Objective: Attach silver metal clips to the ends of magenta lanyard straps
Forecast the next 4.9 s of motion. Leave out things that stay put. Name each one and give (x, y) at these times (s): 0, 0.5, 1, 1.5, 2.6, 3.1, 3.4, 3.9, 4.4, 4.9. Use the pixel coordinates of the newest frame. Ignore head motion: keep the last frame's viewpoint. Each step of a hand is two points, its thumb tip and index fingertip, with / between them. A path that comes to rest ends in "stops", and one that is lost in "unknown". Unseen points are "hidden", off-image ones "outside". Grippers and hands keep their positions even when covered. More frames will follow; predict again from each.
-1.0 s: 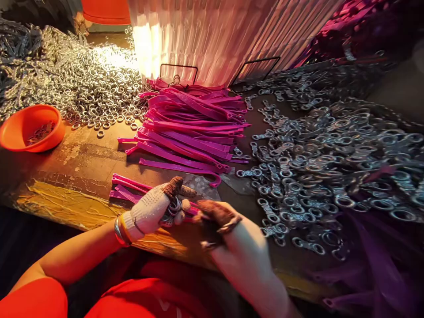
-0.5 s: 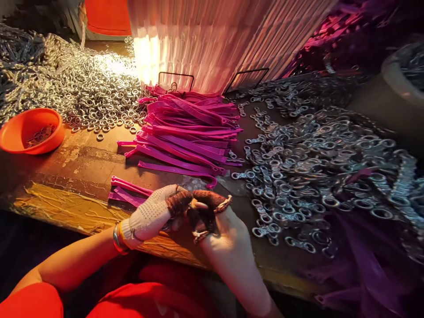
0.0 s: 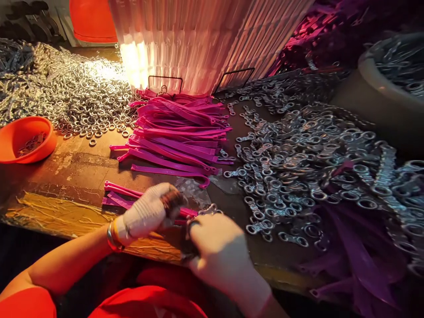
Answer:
magenta lanyard strap: (170, 171) (170, 171) (170, 171) (160, 166) (156, 181) (164, 204) (136, 191) stops
silver metal clip: (189, 224) (195, 193) (223, 197) (239, 205) (181, 211) (205, 213) (204, 214) hidden hidden hidden
silver metal clip: hidden hidden hidden hidden hidden hidden (233, 172) (177, 197) (186, 190) (178, 206)
handful of silver rings: hidden hidden hidden hidden hidden hidden (156, 201) (161, 212) (163, 223) hidden
right hand: (186, 240)/(187, 243) (210, 214)/(199, 202) (219, 214)/(207, 214) (232, 220)/(214, 204) (201, 223)/(196, 217) (213, 212)/(216, 210) (239, 181)/(234, 180) (189, 203)/(183, 185) (185, 197)/(183, 184) (189, 218)/(189, 219)

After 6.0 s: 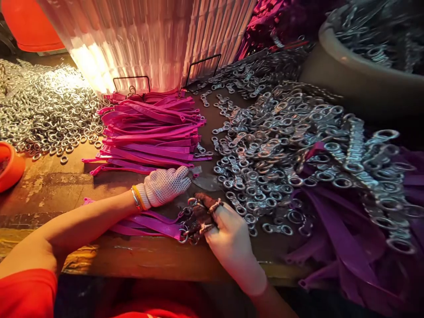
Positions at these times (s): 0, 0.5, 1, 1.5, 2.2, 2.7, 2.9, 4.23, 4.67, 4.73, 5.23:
magenta lanyard strap: (138, 170) (130, 175) (118, 196) (117, 195) (125, 200) (127, 197) (127, 197) (127, 197) hidden hidden hidden
magenta lanyard strap: hidden hidden hidden hidden hidden hidden (139, 174) (129, 172) (128, 180) (125, 186) (135, 194)
silver metal clip: (195, 204) (197, 199) (167, 221) (158, 217) (166, 226) (181, 215) (181, 215) hidden hidden hidden hidden
silver metal clip: hidden hidden hidden hidden hidden (217, 166) (202, 174) (135, 185) (135, 193) (131, 202) (133, 210)
handful of silver rings: hidden hidden (140, 236) hidden hidden (133, 226) (133, 236) hidden hidden hidden hidden
left hand: (183, 180)/(184, 175) (172, 189)/(174, 186) (166, 208)/(156, 224) (159, 217)/(155, 228) (155, 224)/(162, 224) (144, 208)/(159, 209) (150, 217)/(153, 217) (126, 199)/(133, 199) unknown
right hand: (201, 210)/(190, 198) (207, 206)/(192, 192) (187, 228)/(177, 227) (181, 226)/(166, 206) (184, 225)/(181, 221) (220, 172)/(221, 171) (208, 181)/(201, 174) (144, 185)/(143, 182) (142, 192)/(143, 190) (141, 200)/(139, 197) (158, 216)/(136, 202)

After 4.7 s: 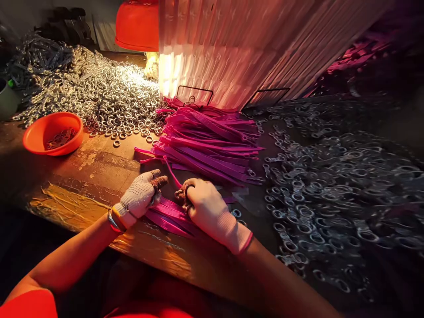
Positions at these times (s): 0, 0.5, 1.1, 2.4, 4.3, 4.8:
magenta lanyard strap: (176, 179) (209, 189) (226, 192) (214, 223) hidden hidden
magenta lanyard strap: hidden hidden hidden (205, 169) (190, 161) (194, 176)
silver metal clip: (182, 196) (208, 203) (217, 215) (249, 227) hidden hidden
silver metal clip: hidden hidden hidden (284, 228) (261, 215) (256, 215)
left hand: (170, 177)/(170, 179) (199, 190)/(193, 197) (210, 218)/(204, 226) (213, 198)/(217, 204) (240, 180)/(229, 176) (210, 205)/(224, 202)
right hand: (187, 197)/(182, 194) (219, 218)/(199, 198) (219, 227)/(208, 200) (288, 241)/(282, 242) (267, 235)/(247, 219) (274, 224)/(240, 213)

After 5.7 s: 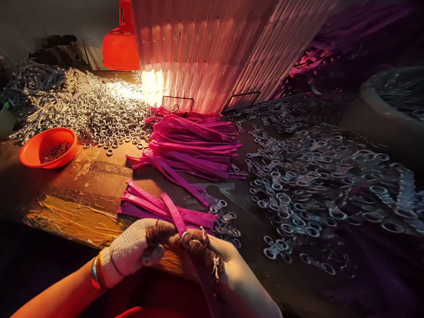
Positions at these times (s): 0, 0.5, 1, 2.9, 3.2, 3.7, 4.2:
magenta lanyard strap: (185, 237) (177, 246) (191, 267) hidden hidden hidden hidden
silver metal clip: (188, 238) (194, 248) (198, 234) (231, 241) hidden hidden hidden
silver metal clip: hidden hidden (284, 248) hidden (240, 234) (213, 236) (198, 215)
handful of silver rings: hidden hidden hidden (188, 218) (182, 228) (178, 230) (174, 232)
left hand: (172, 232)/(173, 244) (178, 201)/(178, 210) (202, 234)/(188, 248) (198, 212)/(206, 205) (202, 222)/(206, 203) (212, 234)/(210, 234) (188, 204)/(189, 203)
right hand: (190, 240)/(176, 250) (201, 256)/(188, 245) (214, 248)/(205, 252) unknown

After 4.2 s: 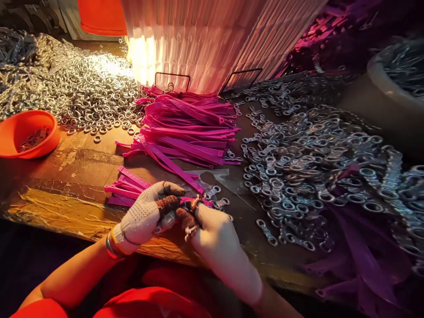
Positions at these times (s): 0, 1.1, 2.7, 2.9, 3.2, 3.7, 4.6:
magenta lanyard strap: hidden (157, 235) (175, 225) (178, 221) (191, 229) (191, 229) hidden
silver metal clip: (191, 206) (173, 236) (229, 231) (225, 236) (221, 240) (221, 240) hidden
silver metal clip: (267, 232) (267, 232) (267, 232) (267, 232) (267, 229) (251, 233) (195, 242)
handful of silver rings: (166, 223) hidden hidden hidden hidden (189, 216) hidden
left hand: (180, 194)/(181, 192) (159, 184)/(168, 182) unknown
right hand: (185, 212)/(187, 224) (184, 239)/(169, 231) (218, 237)/(217, 238) (230, 232)/(223, 224) (277, 244)/(269, 241) (256, 245)/(244, 227) (210, 253)/(205, 264)

